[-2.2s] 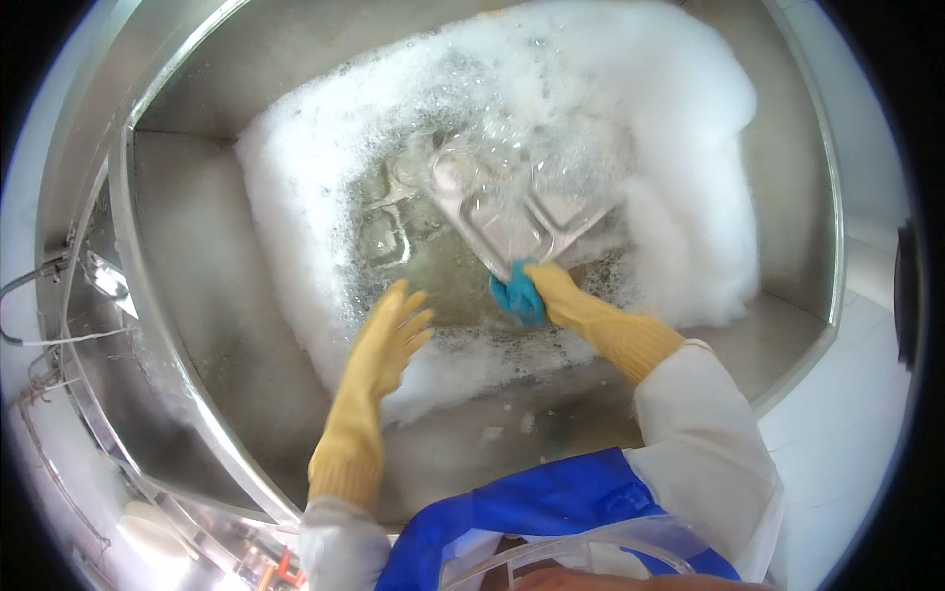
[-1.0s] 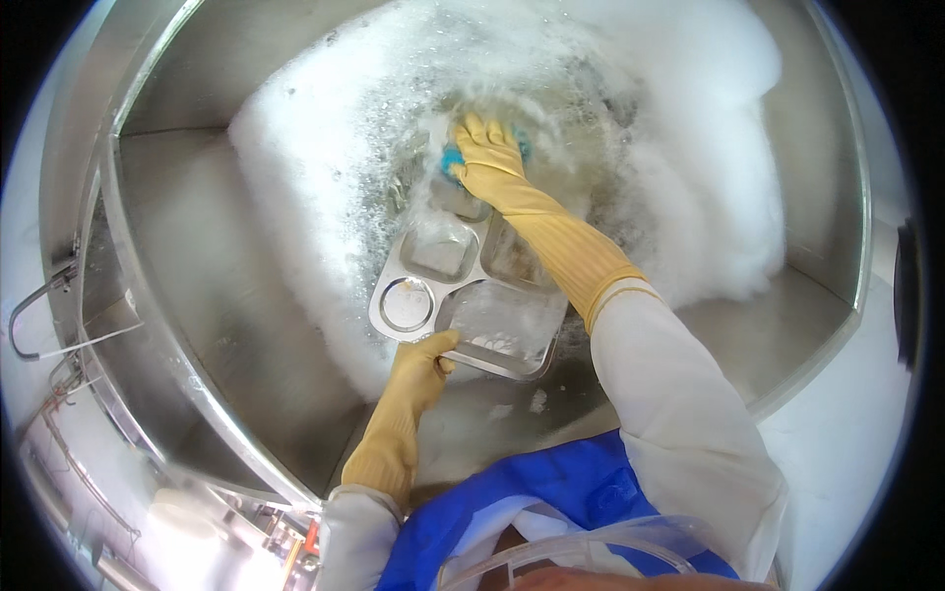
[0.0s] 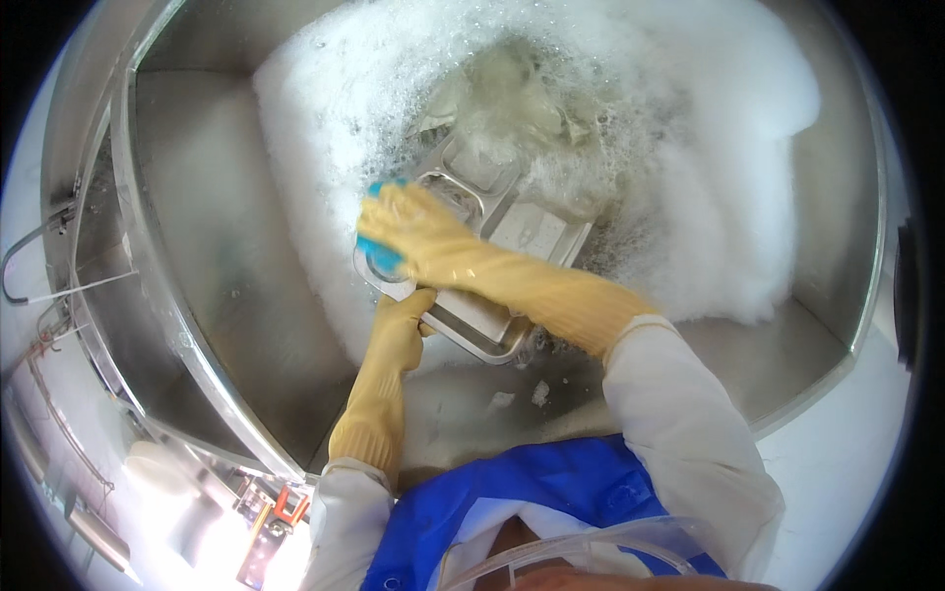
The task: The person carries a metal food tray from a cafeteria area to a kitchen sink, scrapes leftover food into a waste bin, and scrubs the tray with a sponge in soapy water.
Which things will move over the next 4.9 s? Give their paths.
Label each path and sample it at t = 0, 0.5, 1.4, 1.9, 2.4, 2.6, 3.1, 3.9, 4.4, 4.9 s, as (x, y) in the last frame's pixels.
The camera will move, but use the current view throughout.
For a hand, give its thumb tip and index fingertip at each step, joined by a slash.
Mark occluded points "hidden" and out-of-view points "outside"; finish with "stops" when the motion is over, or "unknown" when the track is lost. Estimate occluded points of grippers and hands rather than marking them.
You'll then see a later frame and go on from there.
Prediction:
blue scrubbing cloth: (381, 233) (425, 290) (593, 151) (510, 173) (515, 150) (479, 136) (591, 240) (501, 142) (512, 146) (505, 225)
steel compartment food tray: (475, 248) (469, 226) (453, 242) (440, 250) (322, 246) (100, 351) hidden hidden hidden hidden
steel compartment food tray: hidden hidden hidden hidden hidden hidden (505, 158) (487, 217) (453, 246) (426, 239)
left hand: (433, 286)/(431, 274) (375, 255)/(397, 260) (356, 283)/(381, 276) (349, 284)/(381, 285) (211, 334)/(223, 316) (94, 444)/(96, 427) (351, 264)/(325, 245) (461, 257)/(455, 238) (411, 278)/(398, 272) (377, 273)/(370, 270)
right hand: (411, 220)/(391, 195) (471, 347)/(430, 324) (545, 184)/(541, 154) (489, 196)/(492, 174) (493, 132)/(500, 142) (465, 108)/(477, 122) (595, 194)/(597, 197) (482, 181)/(472, 128) (519, 166)/(517, 129) (508, 264)/(498, 234)

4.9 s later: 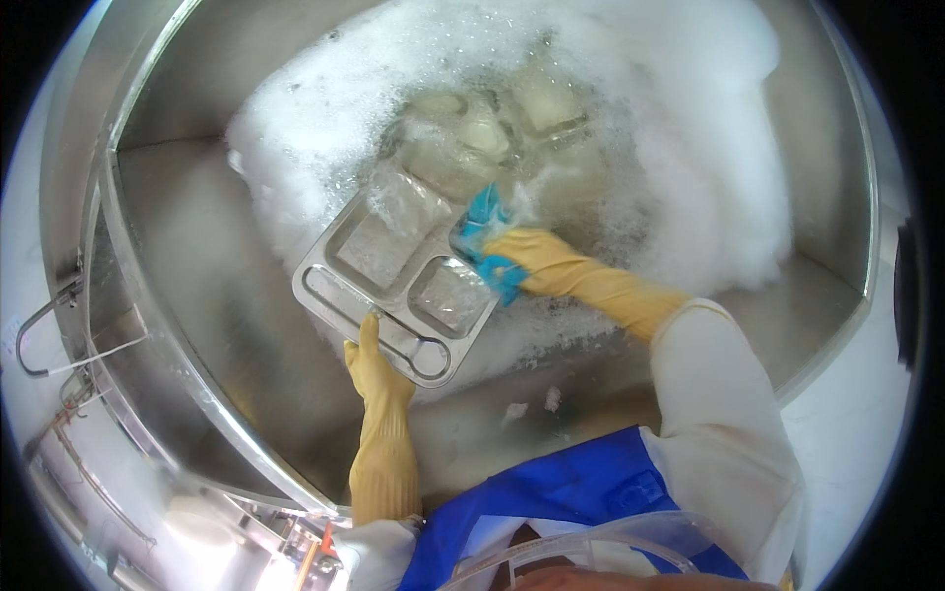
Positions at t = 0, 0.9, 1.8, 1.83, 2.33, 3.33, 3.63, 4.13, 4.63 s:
blue scrubbing cloth: (486, 244) (602, 170) (521, 324) (527, 293) (446, 260) (479, 210) (509, 172) (468, 181) (473, 250)
steel compartment food tray: (411, 273) (480, 298) (508, 326) (505, 327) (95, 352) hidden hidden hidden hidden
steel compartment food tray: hidden hidden hidden hidden hidden (493, 232) (493, 262) (429, 304) (404, 307)
left hand: (368, 317)/(364, 313) (453, 398)/(463, 360) (478, 397)/(492, 360) (466, 393)/(482, 356) (159, 485)/(141, 481) (433, 275)/(440, 273) (458, 291)/(464, 286) (388, 343)/(384, 332) (372, 349)/(366, 342)
right hand: (497, 281)/(480, 254) (598, 173)/(594, 165) (512, 299)/(512, 292) (520, 249)/(525, 253) (429, 237)/(440, 233) (455, 234)/(451, 198) (491, 194)/(517, 148) (463, 190)/(462, 149) (484, 252)/(471, 224)

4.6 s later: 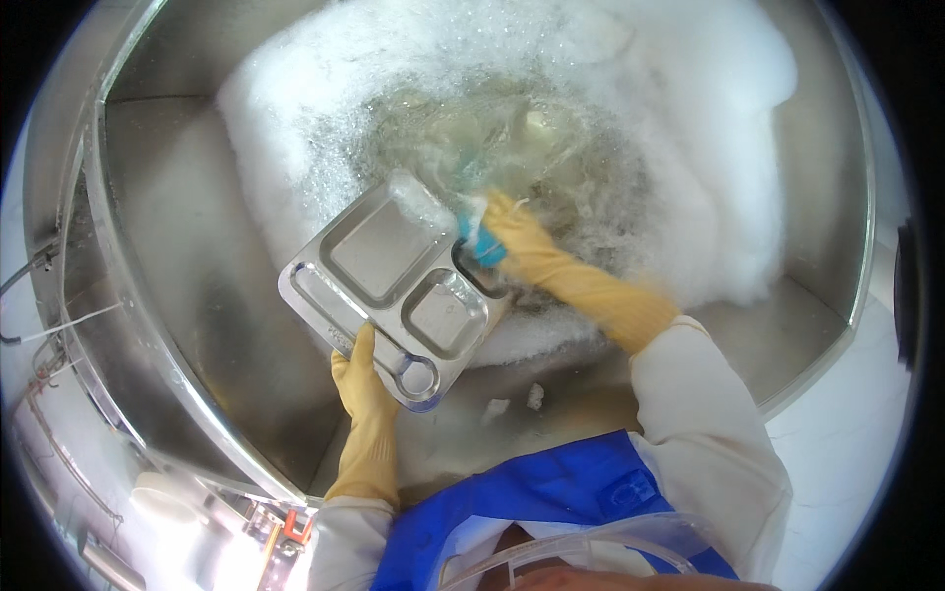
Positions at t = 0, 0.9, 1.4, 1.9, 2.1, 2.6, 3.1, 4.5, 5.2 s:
blue scrubbing cloth: (480, 236) (494, 265) (496, 348) (400, 310) (508, 383) (539, 182) (634, 254) (410, 173) (417, 309)
steel compartment food tray: (403, 288) (357, 273) (496, 314) (499, 337) (495, 330) (134, 263) hidden hidden hidden
steel compartment food tray: hidden hidden hidden hidden hidden hidden (564, 195) (410, 270) (395, 273)
left hand: (367, 330)/(359, 322) (351, 350)/(345, 342) (480, 404)/(501, 373) (469, 395)/(492, 368) (467, 390)/(488, 366) (128, 417)/(124, 403) (350, 281)/(350, 264) (392, 338)/(383, 322) (360, 316)/(362, 311)
right hand: (491, 239)/(482, 209) (528, 281)/(502, 258) (497, 339)/(469, 309) (419, 364)/(402, 348) (504, 374)/(486, 360) (544, 159)/(545, 166) (619, 222)/(620, 227) (406, 208)/(402, 167) (441, 351)/(422, 315)

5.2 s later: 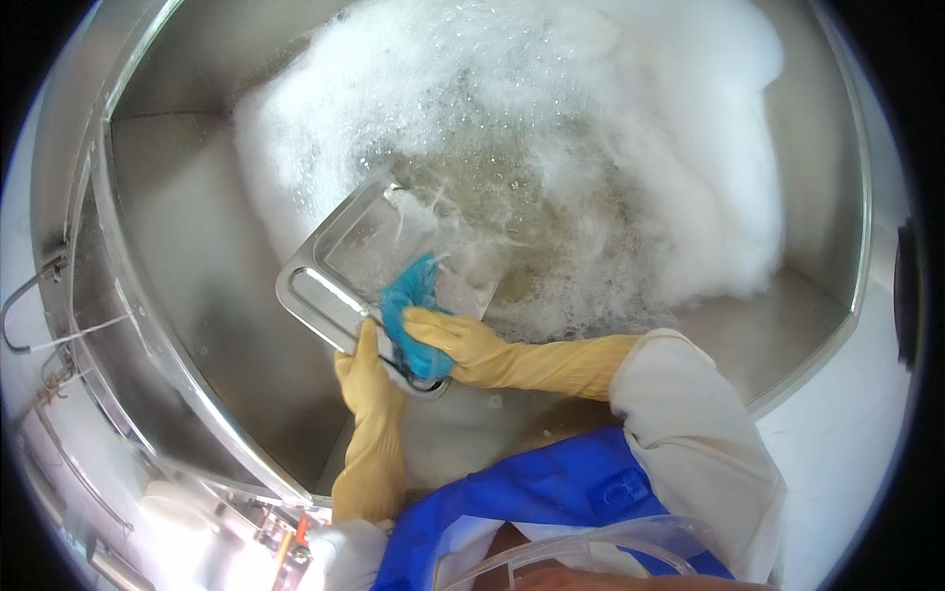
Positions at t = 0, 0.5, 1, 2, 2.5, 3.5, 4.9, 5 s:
blue scrubbing cloth: (413, 315) (545, 259) (431, 279) (503, 235) (571, 190) (443, 176) (578, 201) (543, 247)
steel compartment food tray: (391, 281) (479, 327) (483, 330) (80, 293) hidden hidden hidden hidden
steel compartment food tray: hidden hidden hidden (452, 188) (486, 216) (411, 279) (476, 319) (480, 333)
left hand: (360, 322)/(362, 317) (475, 402)/(493, 372) (472, 394)/(490, 363) (169, 380)/(138, 369) (433, 288)/(415, 285) (384, 313)/(375, 300) (438, 395)/(452, 361) (461, 403)/(481, 373)
right hand: (438, 354)/(418, 320) (573, 292)/(546, 265) (411, 314)/(406, 301) (485, 231)/(492, 240) (558, 211)/(573, 204) (435, 185)/(442, 178) (570, 207)/(558, 200) (537, 275)/(519, 262)

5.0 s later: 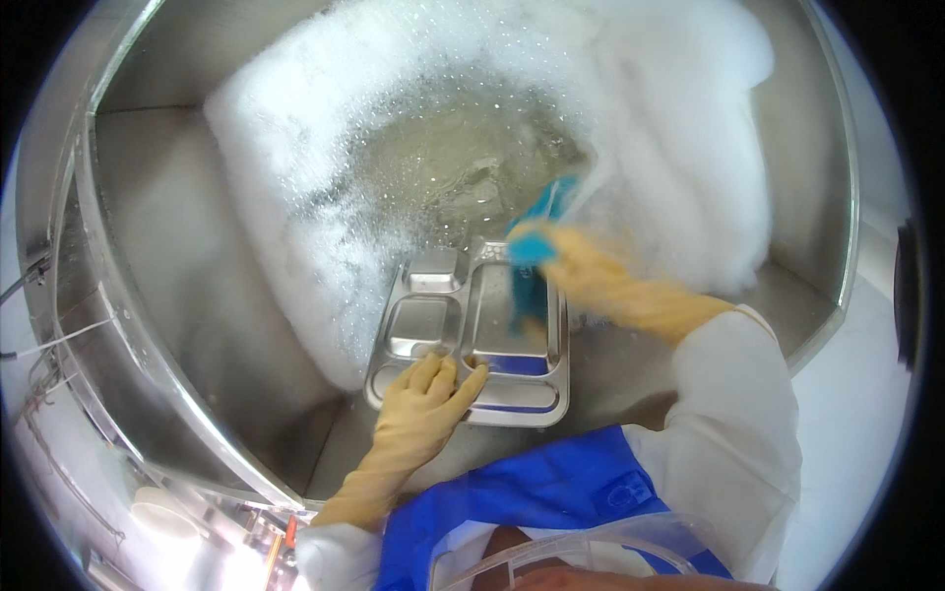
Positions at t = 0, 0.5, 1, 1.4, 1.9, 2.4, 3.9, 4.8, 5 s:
blue scrubbing cloth: (536, 239) (466, 223) (566, 227) (541, 216) (512, 203) (399, 238) hidden (395, 301) (502, 304)
steel compartment food tray: (472, 328) (480, 335) (469, 321) (73, 321) hidden hidden (123, 366) hidden hidden
steel compartment food tray: hidden hidden hidden hidden (464, 229) (436, 281) (477, 300) (460, 337) (456, 321)
left hand: (456, 401)/(476, 369) (462, 398)/(480, 359) (420, 375)/(427, 347) (101, 447)/(102, 435) (418, 299)/(401, 271) (413, 310)/(408, 291) (459, 368)/(460, 327) (458, 389)/(488, 352) (459, 379)/(481, 349)
right hand: (531, 268)/(512, 255) (462, 253)/(479, 238) (553, 232)/(554, 214) (501, 182)/(500, 169) (483, 178)/(492, 163) (409, 240)/(410, 227) (578, 228)/(574, 221) (432, 343)/(414, 303) (513, 298)/(509, 285)

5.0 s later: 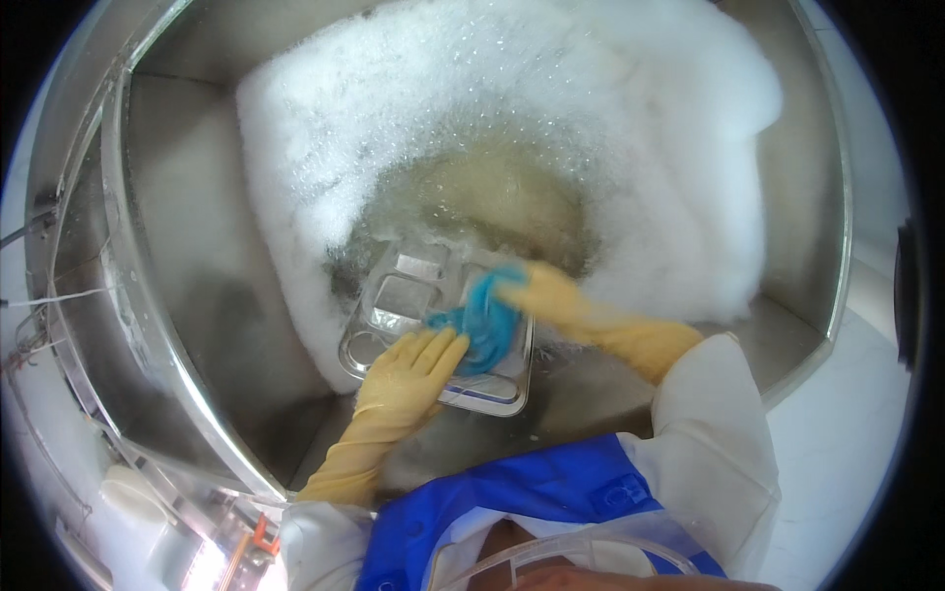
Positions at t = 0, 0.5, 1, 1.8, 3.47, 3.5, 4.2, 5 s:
blue scrubbing cloth: (484, 316) (524, 203) (546, 223) hidden (471, 223) (452, 232) (459, 152) (503, 269)
steel compartment food tray: (440, 325) (91, 311) hidden hidden hidden hidden hidden hidden
steel compartment food tray: hidden hidden hidden hidden (474, 243) (473, 241) (432, 254) (410, 258)
left hand: (437, 380)/(460, 353) (102, 430)/(100, 424) (320, 230)/(297, 216) (483, 222)/(473, 199) (464, 281)/(469, 270) (460, 282)/(464, 270) (396, 282)/(395, 273) (362, 279)/(375, 292)
right hand: (495, 311)/(493, 300) (516, 197)/(530, 183) (499, 224)/(515, 199) (515, 246)/(524, 216) (462, 252)/(460, 212) (445, 266)/(435, 223) (450, 170)/(459, 168) (461, 321)/(456, 266)

